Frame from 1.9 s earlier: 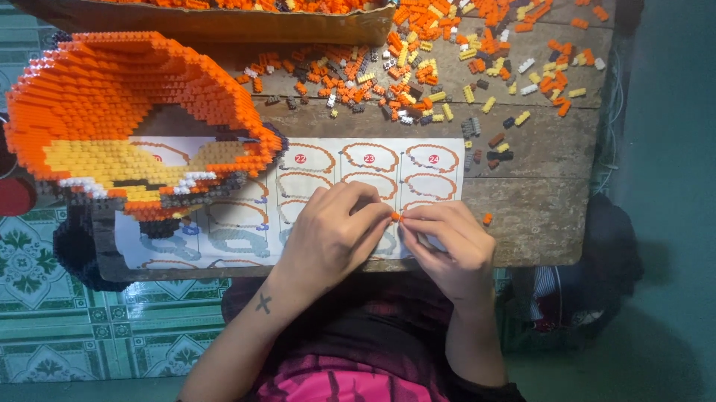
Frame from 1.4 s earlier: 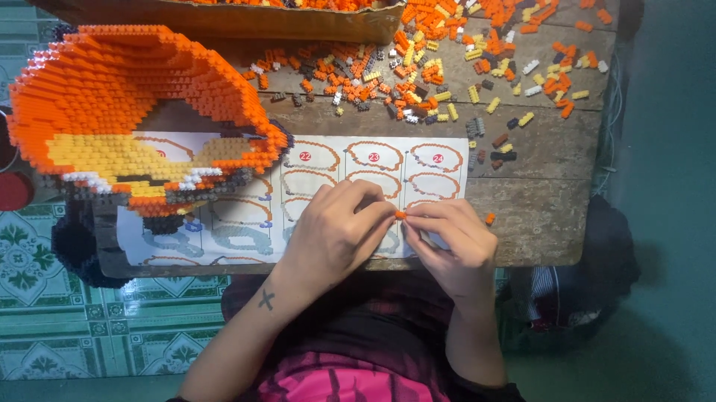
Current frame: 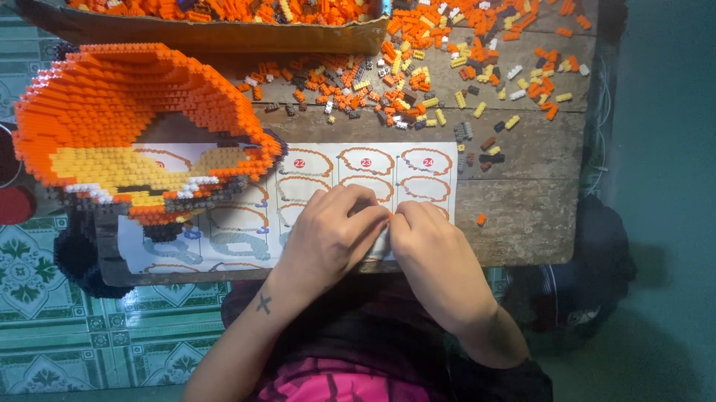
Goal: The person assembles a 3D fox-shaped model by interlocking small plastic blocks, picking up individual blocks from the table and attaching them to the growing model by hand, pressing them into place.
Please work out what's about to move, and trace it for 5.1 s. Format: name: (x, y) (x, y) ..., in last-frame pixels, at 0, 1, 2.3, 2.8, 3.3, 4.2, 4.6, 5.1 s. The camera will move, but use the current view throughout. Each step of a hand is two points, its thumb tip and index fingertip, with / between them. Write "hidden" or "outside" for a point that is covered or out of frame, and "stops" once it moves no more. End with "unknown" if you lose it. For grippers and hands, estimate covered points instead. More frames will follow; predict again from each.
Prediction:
left hand: (386, 218)/(385, 214) (380, 231)/(395, 217) (377, 229)/(387, 215) (380, 227)/(386, 217) (376, 233)/(388, 218) (385, 239)/(389, 215) (385, 237)/(390, 216) (380, 235)/(391, 215)
right hand: (404, 221)/(400, 229) (435, 98)/(436, 85) (416, 47)/(408, 35) (416, 44)/(410, 42) (416, 50)/(410, 45) (416, 61)/(416, 52) (427, 74)/(412, 56) (413, 79)/(407, 74)

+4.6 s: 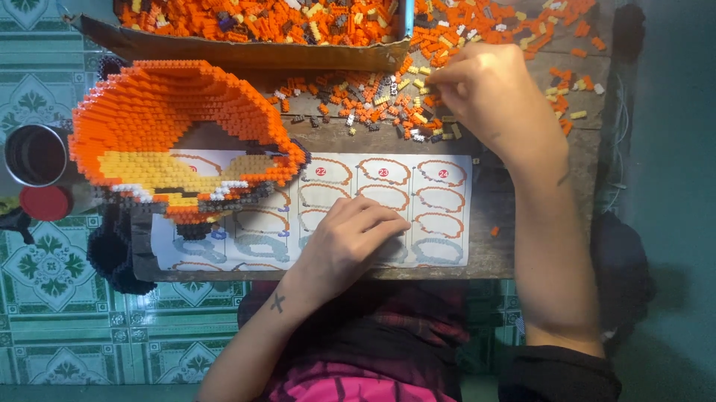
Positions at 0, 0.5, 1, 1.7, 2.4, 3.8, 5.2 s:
left hand: (400, 245)/(406, 224) (395, 243)/(406, 223) (394, 242)/(405, 223) (393, 239)/(401, 224) (398, 233)/(401, 225) (386, 213)/(398, 212) (402, 236)/(409, 231)
right hand: (444, 91)/(430, 74) (430, 96)/(425, 91) (434, 103)/(424, 100) (466, 122)/(459, 114) (467, 131)/(461, 115) (444, 234)/(445, 239) (436, 236)/(428, 237)

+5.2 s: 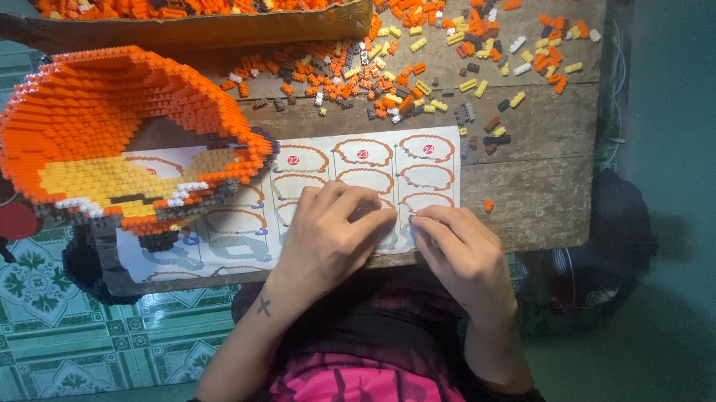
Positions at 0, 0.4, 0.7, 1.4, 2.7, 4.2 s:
right hand: (421, 217)/(411, 219) (418, 219)/(410, 219) (421, 218)/(413, 219) (402, 221)/(399, 226) (402, 215)/(397, 223) (414, 222)/(403, 221)

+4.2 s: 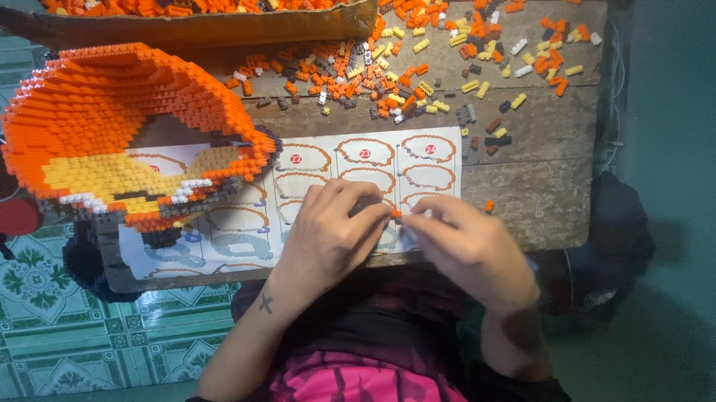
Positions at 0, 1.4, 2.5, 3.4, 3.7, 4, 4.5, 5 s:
long orange block: (395, 213) hidden (377, 211) stops
right hand: (417, 221)/(407, 219) (448, 208)/(449, 198) (396, 213)/(389, 209) (396, 219)/(391, 213) (394, 220)/(392, 215) (394, 220)/(390, 213) stops

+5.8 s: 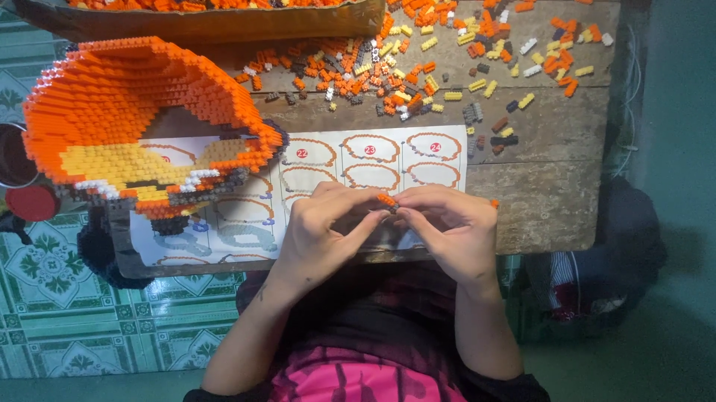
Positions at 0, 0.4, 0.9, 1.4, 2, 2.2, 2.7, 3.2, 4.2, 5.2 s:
left hand: (376, 214)/(382, 195) (376, 215)/(380, 197) (376, 216)/(383, 199) (378, 215)/(386, 198) (387, 216)/(392, 197) (389, 211)/(393, 197) (388, 198)/(391, 198) (386, 209)/(394, 200) (382, 216)/(392, 205) (376, 225)/(384, 204)
right hand: (400, 208)/(399, 202) (399, 211)/(398, 202) (399, 210)/(398, 205) (397, 208)/(395, 202) (398, 210)/(396, 204) (434, 191)/(429, 193) (480, 213)/(474, 215) (467, 205)/(458, 203) (448, 175)/(442, 171) (413, 115)/(415, 113)

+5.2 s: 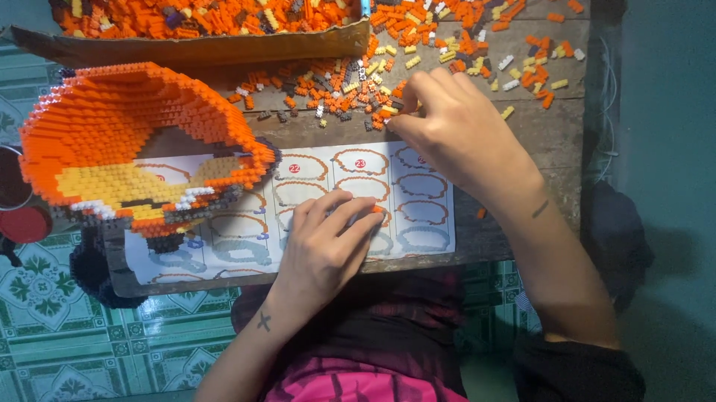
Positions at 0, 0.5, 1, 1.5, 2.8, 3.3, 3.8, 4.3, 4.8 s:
left hand: (370, 234)/(377, 213) (372, 233)/(379, 212) (372, 230)/(380, 208) (382, 223)/(384, 215) (380, 221)/(388, 215) (379, 221)/(387, 212) stops
right hand: (402, 127)/(404, 125) (440, 131)/(434, 117) (464, 153)/(453, 143) (424, 210)/(416, 212) (403, 214)/(393, 215) (479, 176)/(473, 174) (490, 164)/(487, 161) (485, 161)/(487, 160) (479, 158)/(488, 150)

